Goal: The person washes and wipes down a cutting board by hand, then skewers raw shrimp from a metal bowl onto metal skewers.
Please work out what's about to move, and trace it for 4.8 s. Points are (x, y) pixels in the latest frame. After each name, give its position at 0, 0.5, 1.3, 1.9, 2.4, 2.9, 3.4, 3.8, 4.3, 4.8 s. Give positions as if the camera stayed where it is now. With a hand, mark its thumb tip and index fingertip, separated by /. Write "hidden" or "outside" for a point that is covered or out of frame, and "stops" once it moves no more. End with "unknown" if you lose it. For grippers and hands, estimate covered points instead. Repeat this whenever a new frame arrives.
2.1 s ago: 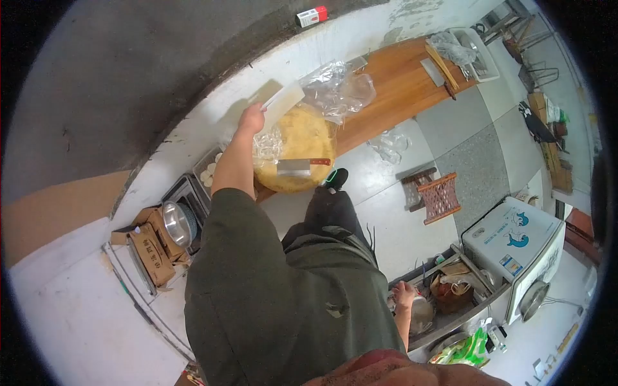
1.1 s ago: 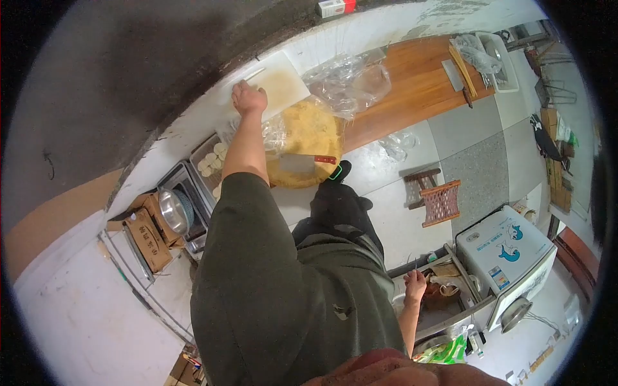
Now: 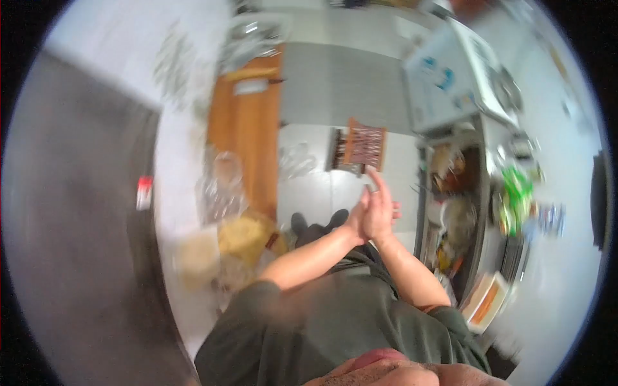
green and white food bag: (517, 196) (517, 196) (517, 196) (534, 198) (517, 197) stops
left hand: (370, 187)/(389, 194) (443, 194)/(442, 193) (444, 189)/(436, 183) (538, 188)/(535, 185) (508, 180)/(516, 178) (434, 193)/(432, 191) (396, 219)/(396, 216) (438, 266)/(432, 265) (424, 300)/(416, 298) (454, 291)/(451, 287)
right hand: (364, 193)/(364, 176) (412, 240)/(404, 242) (462, 271)/(458, 269) (435, 275)/(428, 278) (440, 289)/(432, 290) (465, 339)/(462, 333) (475, 330)/(471, 324) (481, 330)/(475, 322) (483, 325)/(475, 315) (472, 323)/(469, 316)

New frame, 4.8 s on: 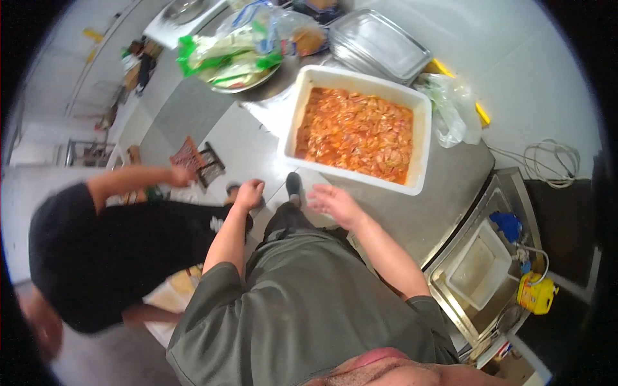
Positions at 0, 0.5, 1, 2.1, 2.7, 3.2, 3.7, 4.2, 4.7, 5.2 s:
metal bowl of shrimp: (183, 10) (183, 10) (183, 10) (183, 10) (183, 10) (183, 10) (183, 10) (183, 10) (193, 7) (196, 9)
bunch of metal skewers: (199, 51) (199, 51) (199, 51) (199, 51) (199, 51) (199, 51) (199, 51) (213, 50) (215, 47) (198, 24)
left hand: (262, 185)/(261, 184) (213, 155)/(213, 157) (199, 217)/(199, 215) (162, 213)/(166, 214) (144, 172)/(150, 174) (133, 143)/(137, 145) (151, 71)/(155, 68) (167, 27)/(172, 30) (176, 18)/(180, 19) (167, 16)/(168, 18)
right hand: (318, 195)/(312, 189) (339, 231)/(343, 238) (326, 169)/(325, 178) (183, 110)/(188, 112) (202, 92)/(207, 96) (169, 96)/(175, 98) (138, 47)/(140, 52) (198, 62)/(205, 62) (197, 64)/(200, 67) (189, 40)/(188, 41)

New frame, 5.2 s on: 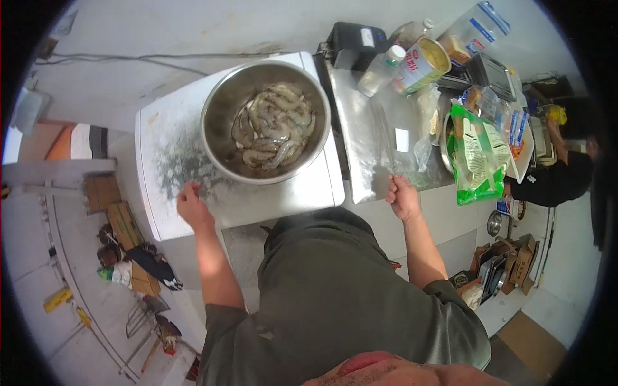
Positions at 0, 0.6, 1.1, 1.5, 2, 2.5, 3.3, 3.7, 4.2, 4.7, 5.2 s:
bunch of metal skewers: (388, 145) (387, 157) (391, 159) (388, 143) (396, 149) (398, 153) (398, 153) (398, 153) (398, 153) (398, 153) hidden
white paper receipt: (367, 38) (367, 38) (370, 36) (360, 16) (380, 27) (403, 170) (515, 196) (520, 185) (501, 197) (478, 234) (366, 277)
left hand: (187, 185)/(193, 187) (364, 53)/(355, 53) (372, 41)/(365, 37) (358, 19)/(353, 17) (373, 24)/(371, 21) (400, 162)/(405, 160) (511, 198)/(510, 194) (518, 188)/(516, 183) (502, 197)/(502, 193) (485, 232)/(482, 230) (370, 273)/(368, 272)
right hand: (396, 177)/(392, 179) (390, 195)/(387, 201) (399, 197)/(397, 201) (397, 181)/(401, 173) (407, 191)/(416, 182) (335, 319)/(335, 320) (381, 334)/(377, 334) (380, 338)/(376, 337) (393, 326)/(390, 324) (372, 321)/(368, 322) (380, 286)/(376, 289)

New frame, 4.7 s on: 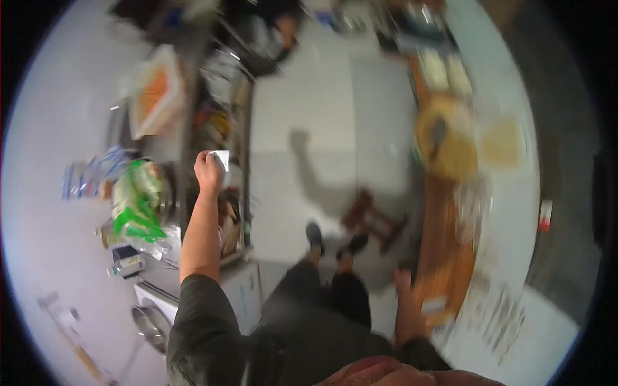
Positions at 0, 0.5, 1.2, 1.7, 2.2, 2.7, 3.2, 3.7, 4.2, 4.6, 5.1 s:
wooden folding stool: (373, 222) (371, 216) (378, 232) (386, 263) (390, 282) (394, 266) stops
white paper receipt: (220, 159) (310, 276) (306, 269) (306, 272) hidden hidden hidden hidden hidden hidden hidden
translucent white plastic bag: (416, 219) (416, 219) (416, 219) (416, 219) (416, 219) (416, 219) (375, 213) (394, 196) (412, 153) (394, 48) outside
left hand: (208, 155)/(213, 154) (308, 270)/(306, 271) (305, 264)/(303, 264) (305, 265)/(303, 266) (307, 264)/(307, 264) (309, 265)/(309, 264) (311, 258)/(308, 259) (267, 213)/(266, 218) (215, 220)/(213, 232) (229, 126)/(228, 134) (284, 148)/(283, 154)
right hand: (394, 269)/(396, 272) (372, 228)/(377, 231) (364, 232)/(370, 235) (389, 267)/(392, 269) (403, 293)/(398, 293) (392, 243)/(405, 240) (379, 212)/(381, 213) (400, 196)/(403, 198) (416, 136)/(418, 141) (385, 25)/(390, 31) outside

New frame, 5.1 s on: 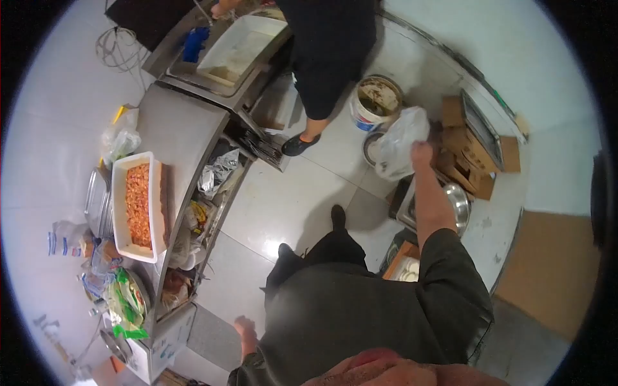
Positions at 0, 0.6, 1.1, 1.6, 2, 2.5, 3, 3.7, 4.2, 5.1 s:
bunch of metal skewers: hidden hidden hidden hidden hidden hidden (138, 331) (131, 314) (129, 316) (117, 329)
white paper receipt: hidden hidden (204, 300) (422, 64) hidden hidden hidden hidden hidden hidden
translucent white plastic bag: (400, 143) (376, 98) (376, 98) hidden hidden hidden hidden hidden hidden hidden
left hand: (242, 316)/(240, 316) (241, 344)/(250, 338) (193, 327)/(210, 302) (227, 328)/(232, 332) (259, 353)/(264, 352) outside/(249, 383) outside/(240, 385) (163, 381)/(167, 382) (115, 362)/(113, 361) (119, 343)/(122, 344)
right hand: (415, 142)/(416, 145) (316, 198)/(317, 199) (205, 300)/(200, 295) (406, 81)/(413, 73) (225, 304)/(219, 298) (170, 350)/(168, 343) (145, 339)/(141, 327) (142, 325)/(145, 322) (138, 328)/(141, 325) (131, 344)/(133, 344)

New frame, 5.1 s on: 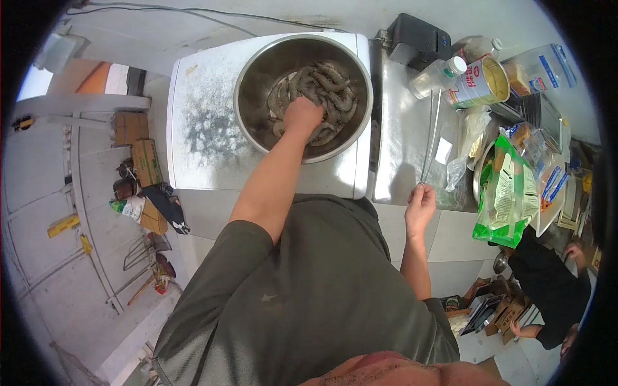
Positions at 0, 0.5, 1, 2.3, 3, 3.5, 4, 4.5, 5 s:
bunch of metal skewers: (431, 140) (368, 121) (335, 116) (341, 111) (328, 123) (334, 125) (331, 126) (329, 128) (334, 123)
raw shrimp: hidden (299, 89) (281, 99) (282, 79) (265, 77) (269, 77) (273, 78) (274, 78) (280, 78)
left hand: (323, 109)/(307, 110) (298, 92)/(294, 89) (278, 94)/(278, 90) (281, 87)/(288, 94) (259, 80)/(270, 87) (261, 80)/(271, 87) (264, 80)/(276, 87) (265, 79)/(276, 86) (263, 78)/(284, 81)
right hand: (419, 186)/(417, 189) (375, 179)/(377, 179) (360, 175)/(358, 174) (362, 169)/(361, 169) (362, 175)/(362, 175) (370, 175)/(370, 174) (368, 177)/(368, 176) (366, 178)/(366, 176) (364, 177)/(363, 177)

